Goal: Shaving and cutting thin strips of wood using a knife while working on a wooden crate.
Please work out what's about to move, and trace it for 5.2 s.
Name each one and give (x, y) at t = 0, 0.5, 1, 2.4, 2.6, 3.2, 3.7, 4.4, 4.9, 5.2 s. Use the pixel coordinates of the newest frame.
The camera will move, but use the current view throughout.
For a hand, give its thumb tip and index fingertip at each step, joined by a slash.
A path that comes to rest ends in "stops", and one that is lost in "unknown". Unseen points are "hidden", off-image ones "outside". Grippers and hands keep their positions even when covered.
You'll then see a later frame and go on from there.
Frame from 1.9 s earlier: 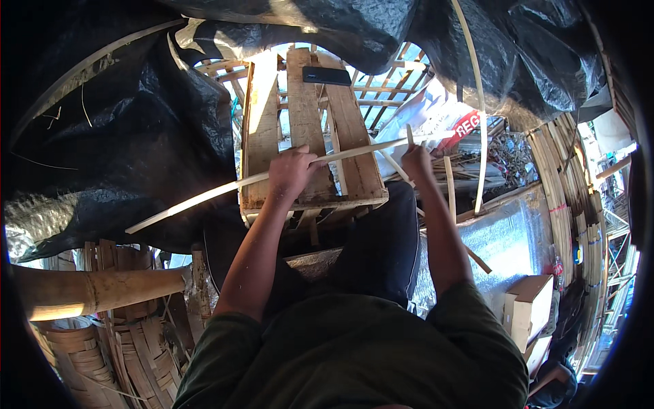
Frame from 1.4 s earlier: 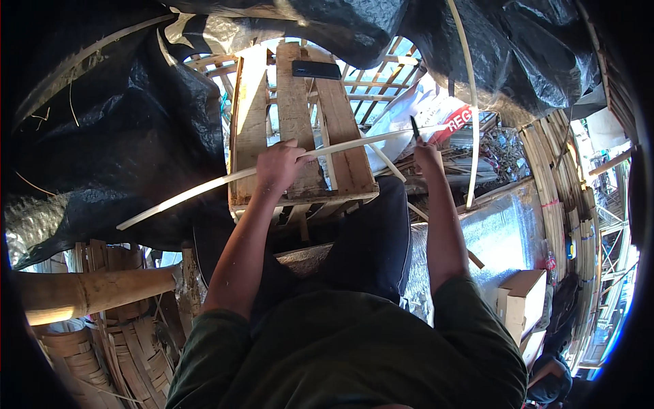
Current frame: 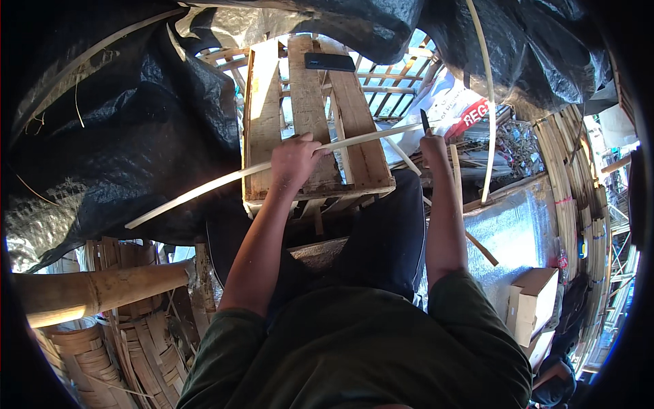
knife with pink handle: (427, 130) (399, 136) (408, 137) (369, 154) (412, 138) (427, 129) (420, 122) (428, 124) (428, 130) (409, 131)
right hand: (416, 134)/(415, 144) (407, 136)/(406, 148) (398, 148)/(403, 150) (389, 158)/(389, 164) (397, 150)/(399, 160) (416, 135)/(416, 143) (422, 123)/(420, 136) (421, 131)/(416, 142) (431, 132)/(430, 141) (421, 132)/(417, 147)

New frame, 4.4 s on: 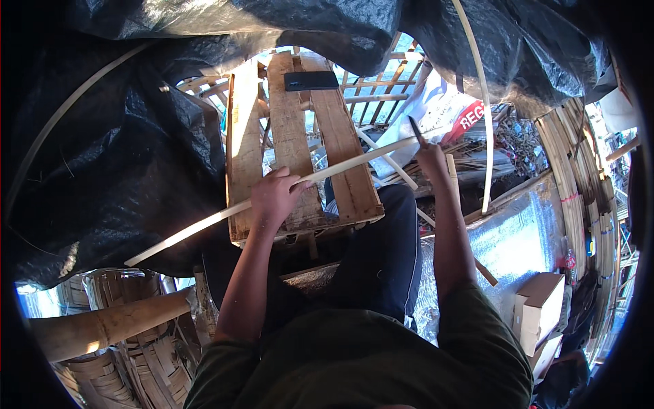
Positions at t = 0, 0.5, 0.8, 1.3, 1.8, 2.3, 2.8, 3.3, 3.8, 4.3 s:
knife with pink handle: (420, 138) (420, 144) (399, 147) (392, 146) (408, 143) (408, 143) (385, 150) (396, 144) (395, 146) (424, 136)
right hand: (413, 147)/(409, 158) (423, 146)/(424, 155) (412, 148)/(409, 162) (405, 143)/(407, 154) (399, 142)/(401, 153) (405, 143)/(409, 157) (391, 147)/(397, 166) (403, 140)/(405, 160) (406, 140)/(405, 157) (417, 143)/(409, 153)

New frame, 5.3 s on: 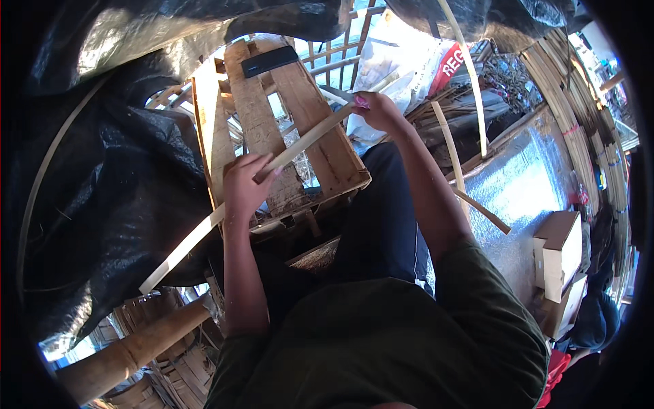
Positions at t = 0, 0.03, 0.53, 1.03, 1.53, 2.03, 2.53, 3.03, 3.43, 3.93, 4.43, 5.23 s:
knife with pink handle: (349, 98) (350, 97) (356, 103) (361, 105) (377, 97) (365, 123) (364, 103) (359, 104) (360, 106) (359, 115) (345, 115) (344, 114)
left hand: (277, 165)/(269, 156) (272, 164)/(265, 155) (279, 345)/(277, 328) (251, 343)/(243, 317) (218, 223)/(208, 205) (241, 192)/(234, 191) (270, 170)/(262, 169) stops
right hand: (354, 108)/(359, 95) (352, 109)/(358, 97) (353, 121)/(361, 108) (360, 123)/(367, 111) (375, 114)/(382, 107) (379, 127)/(378, 125) (368, 104)/(375, 115) (362, 101)/(372, 114) (354, 109)/(366, 118) (362, 115)/(371, 127) (354, 111)/(367, 120) (355, 104)/(359, 109)

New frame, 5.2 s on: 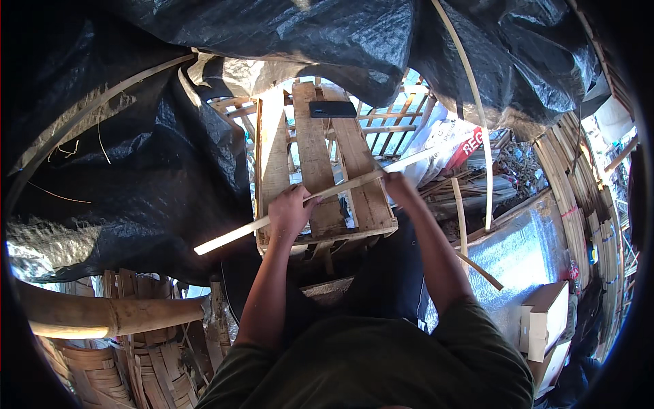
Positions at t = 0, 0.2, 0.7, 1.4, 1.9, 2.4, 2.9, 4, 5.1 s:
long thin bamboo strip: (329, 191) (329, 192) (335, 191) (329, 190) (325, 181) (335, 191) (332, 189) (335, 189) (342, 195)
knife with pink handle: (382, 172) (410, 160) (378, 170) (375, 168) (369, 173) (345, 191) (356, 169) (356, 172) (330, 141)
left hand: (320, 199)/(307, 199) (320, 199)/(306, 199) (319, 199)/(304, 199) (305, 189)/(293, 178) (309, 202)/(293, 167) (319, 204)/(303, 164) (317, 198)/(306, 170) (312, 210)/(322, 180) (353, 155)/(350, 143)
right hand: (394, 165)/(395, 171) (399, 164)/(401, 171) (390, 169)/(392, 176) (374, 178)/(379, 167) (370, 183)/(376, 175) (348, 197)/(354, 192) (345, 180)/(350, 190) (346, 183)/(346, 197) (322, 154)/(325, 153)

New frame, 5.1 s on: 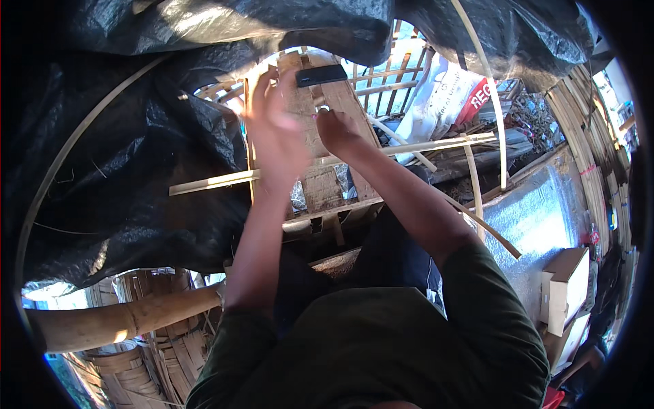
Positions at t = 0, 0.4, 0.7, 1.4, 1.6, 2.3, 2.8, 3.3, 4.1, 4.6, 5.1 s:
knife with pink handle: (321, 108) (323, 105) (323, 104) (325, 99) (298, 95) (336, 89) (306, 89) (290, 97) (378, 142) (396, 130) (407, 126)
left hand: (334, 123)/(332, 109) (405, 135)/(409, 106) (331, 118)/(333, 119) (321, 103)/(338, 111) (311, 100)/(314, 105) (334, 102)/(329, 96) (307, 88)/(321, 103) (287, 103)/(303, 110) (275, 181)/(269, 173) (293, 179)/(289, 178) (299, 177)/(293, 174)
right hand: (314, 124)/(317, 122) (319, 116)/(321, 114) (318, 107)/(318, 88) (356, 132)/(351, 116) (338, 130)/(327, 107) (306, 136)/(296, 102) (343, 107)/(338, 92) (342, 137)/(343, 112) (374, 152)/(363, 157) (395, 143)/(394, 148) (410, 126)/(413, 139)

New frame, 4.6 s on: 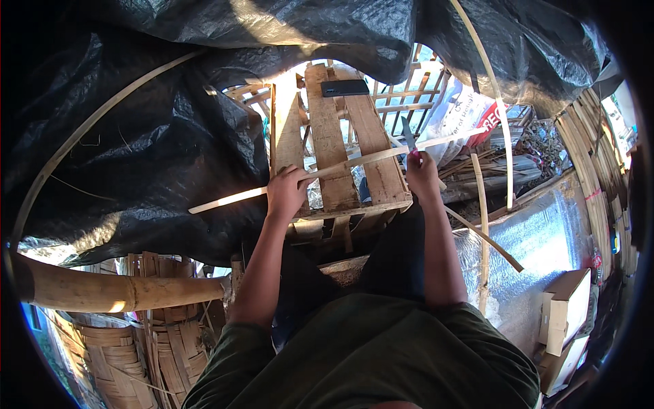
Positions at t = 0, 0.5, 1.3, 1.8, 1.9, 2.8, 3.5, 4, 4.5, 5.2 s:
knife with pink handle: (411, 143) (421, 142) (414, 144) (404, 148) (422, 144) (426, 144) (439, 147) (435, 139) (430, 130) (408, 144)
left hand: (312, 179)/(308, 179) (318, 178)/(312, 175) (318, 177)/(313, 174) (319, 179)/(313, 177) (320, 179)/(314, 177) (318, 178)/(312, 175) (316, 179)/(311, 174) (305, 180)/(306, 178) (316, 179)/(316, 173) (344, 169)/(334, 168)
right hand: (409, 155)/(408, 161) (424, 142)/(426, 155) (418, 140)/(426, 150) (413, 150)/(417, 159) (414, 149)/(420, 159) (421, 153)/(425, 155) (435, 155)/(436, 153) (434, 143)/(434, 154) (411, 133)/(416, 139) (406, 146)/(408, 161)

